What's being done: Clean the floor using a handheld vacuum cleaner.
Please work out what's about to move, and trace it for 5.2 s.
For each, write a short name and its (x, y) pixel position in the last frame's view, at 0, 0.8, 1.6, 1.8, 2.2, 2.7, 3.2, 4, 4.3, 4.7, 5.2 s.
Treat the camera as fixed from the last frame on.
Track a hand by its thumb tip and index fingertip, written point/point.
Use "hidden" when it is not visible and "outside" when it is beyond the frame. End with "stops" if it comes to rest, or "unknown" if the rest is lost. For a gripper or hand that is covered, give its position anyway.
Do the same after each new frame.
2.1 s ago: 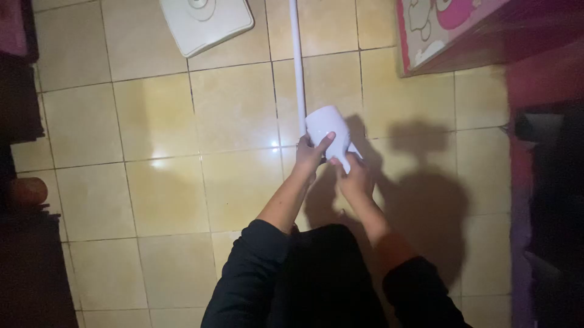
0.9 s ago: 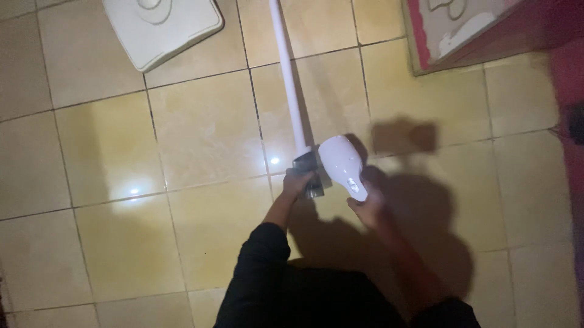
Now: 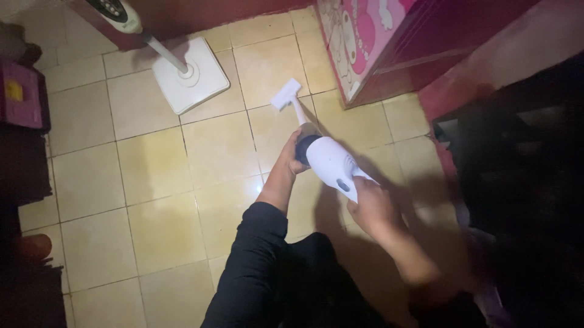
white handheld vacuum body: (334, 166) (332, 173) (328, 163) (335, 159) (342, 155) (330, 156) (325, 143) (336, 131) (324, 137) (305, 230) (294, 282)
vacuum wand with dust cup and floor head: (299, 114) (302, 137) (294, 134) (291, 142) (282, 155) (279, 144) (275, 130) (277, 156) (287, 174) (248, 288) outside
left hand: (302, 127)/(319, 133) (310, 141)/(330, 147) (309, 138)/(328, 142) (307, 144)/(333, 154) (302, 138)/(324, 134) (299, 140)/(315, 133) (290, 127)/(309, 121) (293, 131)/(317, 126) (298, 163)/(278, 147) (289, 254)/(283, 194) (299, 292)/(279, 238)
right hand: (352, 199)/(357, 184) (345, 204)/(339, 180) (341, 181)/(345, 174) (347, 178)/(360, 167) (355, 165)/(354, 144) (338, 165)/(350, 147) (338, 163)/(339, 139) (342, 130)/(347, 117) (326, 144)/(332, 123) (306, 288)/(295, 244) outside/(296, 299)

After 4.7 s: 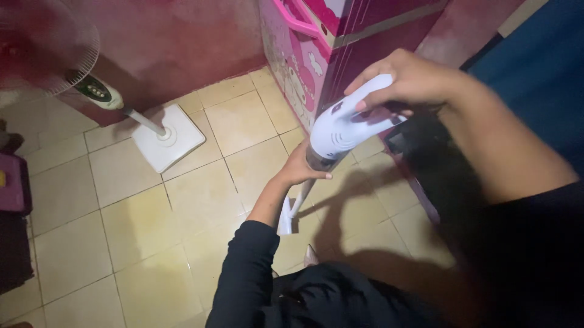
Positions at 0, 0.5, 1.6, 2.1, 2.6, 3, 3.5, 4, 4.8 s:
white handheld vacuum body: (347, 123) (345, 157) (341, 151) (335, 166) (339, 170) (331, 182) (338, 176) (328, 154) (284, 128)
vacuum wand with dust cup and floor head: (304, 191) (317, 224) (303, 146) (296, 139) (307, 137) (298, 149) (312, 158) (301, 140) (258, 109)
left hand: (330, 176)/(320, 131) (344, 195)/(323, 155) (314, 140)/(332, 142) (311, 155)/(327, 155) (321, 167)/(329, 168) (313, 183)/(320, 183) (312, 184)/(323, 182) (312, 171)/(319, 168) (289, 156)/(297, 157)
right hand: (362, 110)/(349, 96) (359, 154)/(355, 128) (350, 158)/(360, 144) (335, 155)/(339, 172) (337, 163)/(337, 178) (329, 190)/(330, 192) (351, 201)/(344, 172) (340, 175)/(334, 153) (291, 148)/(289, 128)

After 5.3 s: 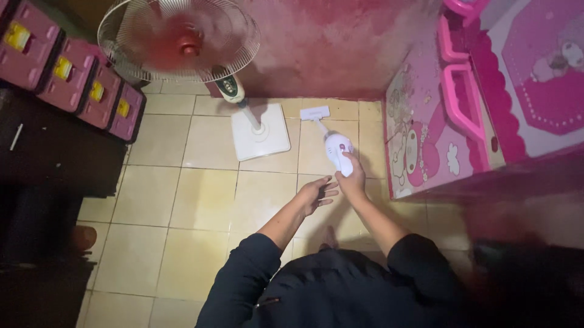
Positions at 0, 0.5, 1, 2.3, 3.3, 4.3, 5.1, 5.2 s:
white handheld vacuum body: (339, 151) (326, 150) (345, 172) (352, 159) (327, 148) (347, 169) (353, 184) (350, 172)
vacuum wand with dust cup and floor head: (323, 128) (308, 126) (308, 157) (327, 145) (302, 129) (319, 143) (334, 163) (332, 151)
left hand: (326, 178)/(332, 178) (314, 180)/(321, 177) (321, 187)/(330, 181) (329, 206)/(337, 203) (323, 165)/(327, 159) (340, 178)/(346, 184) (346, 197)/(354, 202) (343, 190)/(352, 187)
right hand: (339, 171)/(344, 153) (326, 170)/(333, 150) (351, 191)/(351, 170) (353, 181)/(358, 154) (328, 171)/(330, 146) (350, 198)/(350, 171) (348, 207)/(352, 184) (345, 192)/(349, 170)

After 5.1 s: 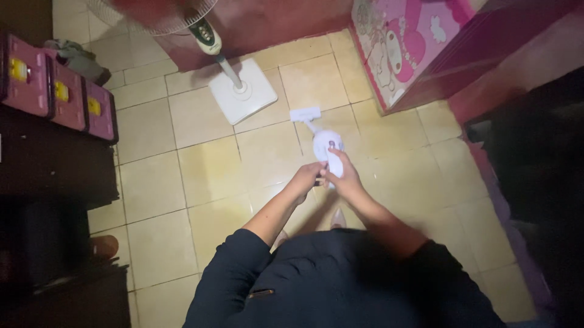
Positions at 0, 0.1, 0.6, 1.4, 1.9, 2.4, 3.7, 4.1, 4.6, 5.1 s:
white handheld vacuum body: (329, 150) (329, 138) (343, 121) (371, 187) (364, 172) (354, 118) (296, 146) (315, 106) (333, 78) (356, 44)
vacuum wand with dust cup and floor head: (313, 128) (312, 115) (325, 92) (352, 146) (347, 136) (342, 80) (307, 111) (328, 75) (345, 48) (367, 18)
left hand: (323, 163)/(330, 170) (320, 156)/(330, 154) (335, 136)/(346, 141) (369, 194)/(366, 218) (359, 184)/(360, 200) (339, 140)/(347, 149) (293, 152)/(287, 165) (299, 118)/(303, 120) (319, 90)/(324, 90) (335, 49)/(338, 50)
right hand: (322, 172)/(329, 150) (322, 158)/(328, 136) (341, 142)/(344, 127) (367, 222)/(371, 196) (357, 200)/(365, 178) (347, 136)/(357, 120) (269, 174)/(290, 149) (290, 123)/(312, 106) (311, 96)/(331, 81) (335, 53)/(359, 46)

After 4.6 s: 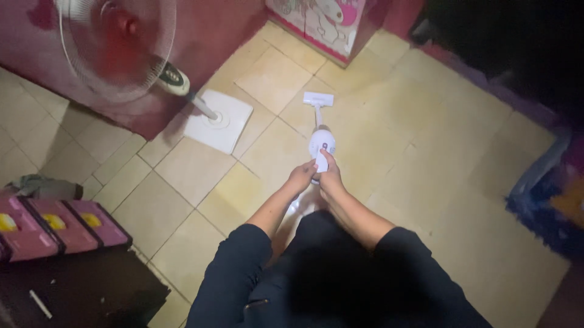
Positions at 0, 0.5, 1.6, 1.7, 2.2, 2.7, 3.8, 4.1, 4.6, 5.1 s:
white handheld vacuum body: (322, 147) (321, 105) (294, 108) (291, 113) (307, 126) (336, 106) (330, 141) (324, 159) (329, 175) (331, 178)
vacuum wand with dust cup and floor head: (318, 117) (318, 80) (289, 77) (286, 81) (295, 98) (319, 84) (307, 110) (300, 134) (313, 134) (313, 140)
left hand: (317, 164)/(318, 159) (309, 122)/(309, 119) (282, 118)/(288, 121) (281, 125)/(290, 127) (302, 144)/(309, 137) (323, 141)/(329, 135) (325, 156)/(335, 157) (323, 171)/(331, 178) (326, 194)/(333, 198) (330, 197)/(335, 204)
right hand: (313, 173)/(321, 149) (308, 123)/(323, 104) (280, 128)/(294, 110) (277, 135)/(291, 117) (299, 154)/(307, 128) (334, 125)/(337, 105) (330, 167)/(333, 146) (327, 185)/(328, 163) (328, 201)/(334, 183) (328, 203)/(334, 186)

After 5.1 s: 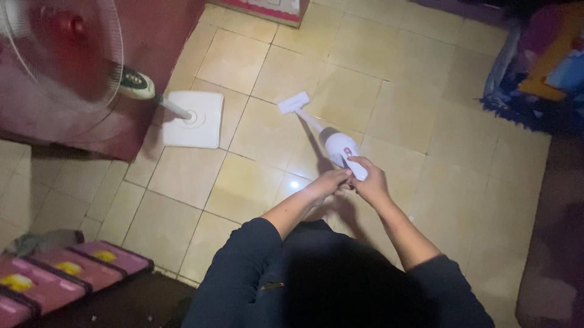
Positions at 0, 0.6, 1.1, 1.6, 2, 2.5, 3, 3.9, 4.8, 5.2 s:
white handheld vacuum body: (344, 152) (371, 156) (334, 110) (328, 113) (322, 132) (283, 113) (289, 101) (299, 80) (328, 31) (319, 6)
vacuum wand with dust cup and floor head: (312, 122) (319, 131) (300, 87) (301, 85) (298, 102) (277, 78) (279, 67) (296, 42) outside outside
left hand: (349, 171)/(356, 177) (359, 180)/(366, 182) (334, 142)/(337, 142) (333, 136)/(339, 138) (330, 150)/(332, 162) (286, 131)/(287, 143) (300, 128)/(303, 125) (298, 103)/(299, 110) (318, 51)/(322, 50) (305, 19)/(311, 24)
right hand: (351, 178)/(350, 159) (397, 188)/(383, 167) (345, 133)/(339, 113) (333, 134)/(332, 120) (324, 161)/(325, 138) (270, 144)/(281, 118) (288, 132)/(288, 112) (281, 106)/(296, 90) (316, 50)/(324, 34) (307, 30)/(313, 12)

